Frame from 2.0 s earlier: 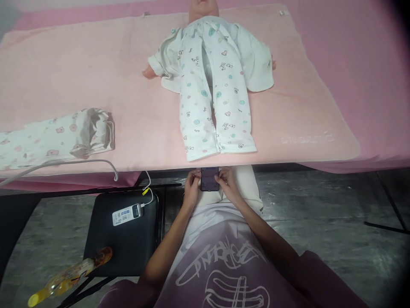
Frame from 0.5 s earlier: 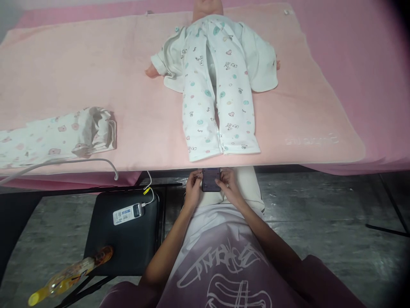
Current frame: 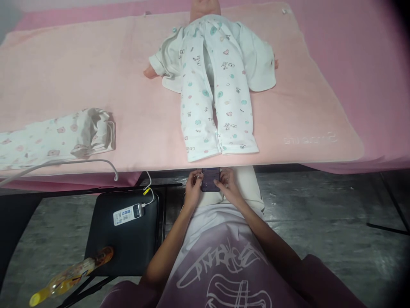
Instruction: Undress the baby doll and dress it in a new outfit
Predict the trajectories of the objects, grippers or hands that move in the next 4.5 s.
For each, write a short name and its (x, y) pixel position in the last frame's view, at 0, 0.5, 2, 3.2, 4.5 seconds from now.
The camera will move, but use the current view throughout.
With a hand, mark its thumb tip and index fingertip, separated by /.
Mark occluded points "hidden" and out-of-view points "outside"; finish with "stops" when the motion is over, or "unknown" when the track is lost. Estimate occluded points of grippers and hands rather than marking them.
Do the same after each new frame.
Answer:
left hand: (203, 174)/(201, 173) (203, 174)/(201, 173) (207, 182)/(202, 173) (203, 182)/(202, 172) (189, 185)/(189, 183)
right hand: (214, 180)/(222, 170) (212, 182)/(221, 170) (216, 177)/(222, 171) (213, 182)/(221, 170) (244, 185)/(242, 192)

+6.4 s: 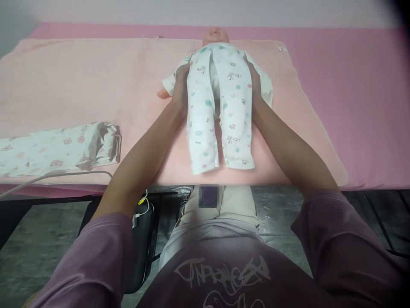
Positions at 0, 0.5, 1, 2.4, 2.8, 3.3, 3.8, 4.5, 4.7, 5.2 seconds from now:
baby doll in patterned pants: (217, 81) (216, 83) (218, 87) (218, 93) stops
white patterned baby shirt: (217, 73) (216, 76) (218, 78) (217, 81) (216, 74) (216, 76) (218, 81) stops
right hand: (226, 68)/(221, 77) (243, 59)/(240, 79) (232, 43)/(235, 61) (262, 99)/(274, 99) (222, 99)/(230, 90) (238, 100)/(242, 102) (215, 77)/(228, 79) (216, 85)/(224, 80) (217, 85)/(220, 77) (226, 76)/(222, 80)

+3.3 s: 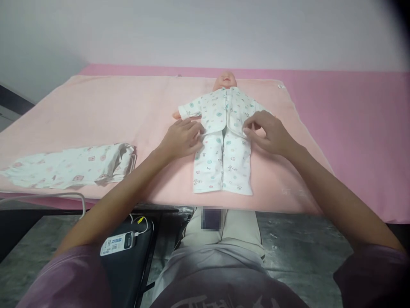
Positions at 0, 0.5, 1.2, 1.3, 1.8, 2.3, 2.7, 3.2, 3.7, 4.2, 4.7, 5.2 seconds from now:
left hand: (203, 138)/(202, 136) (226, 111)/(219, 115) (228, 119)/(221, 119) (229, 116)/(221, 119) (231, 116)/(221, 118) (226, 111)/(222, 115) (227, 113)/(222, 116) (234, 110)/(223, 118) (236, 105)/(222, 116) (237, 107)/(222, 117) (235, 108)/(221, 114) (227, 110)/(221, 110)
right hand: (243, 132)/(247, 132) (224, 110)/(234, 112) (224, 116)/(231, 112) (225, 118)/(228, 110) (233, 114)/(230, 113) (223, 123)/(224, 121) (225, 118)/(227, 118) (228, 115)/(236, 113) (228, 107)/(232, 114) (224, 110)/(228, 113) (232, 104)/(233, 113) (226, 111)/(231, 110)

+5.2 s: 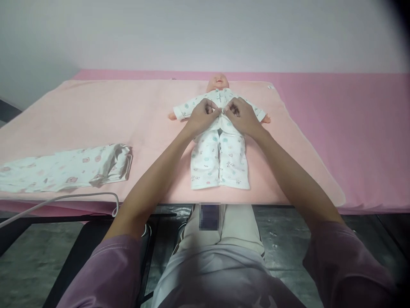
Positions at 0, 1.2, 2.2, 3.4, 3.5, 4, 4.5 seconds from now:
left hand: (220, 108)/(214, 109) (218, 100)/(207, 100) (223, 99)/(209, 101) (223, 96)/(216, 96) (221, 94)/(216, 92) (223, 94)/(222, 97) (220, 89)/(219, 90)
right hand: (219, 109)/(224, 108) (218, 97)/(223, 97) (215, 101)/(222, 95) (218, 91)/(225, 86) (218, 92)/(222, 85) (215, 89)/(224, 88) (219, 88)/(224, 87)

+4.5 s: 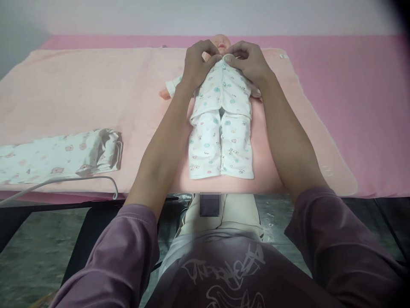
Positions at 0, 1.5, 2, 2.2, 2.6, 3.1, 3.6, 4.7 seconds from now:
right hand: (219, 54)/(226, 54) (218, 61)/(229, 56) (216, 60)/(225, 65) (216, 65)/(227, 67) (214, 65)/(227, 67) (216, 64)/(227, 64) (223, 52)/(229, 55) (224, 56)/(229, 57)

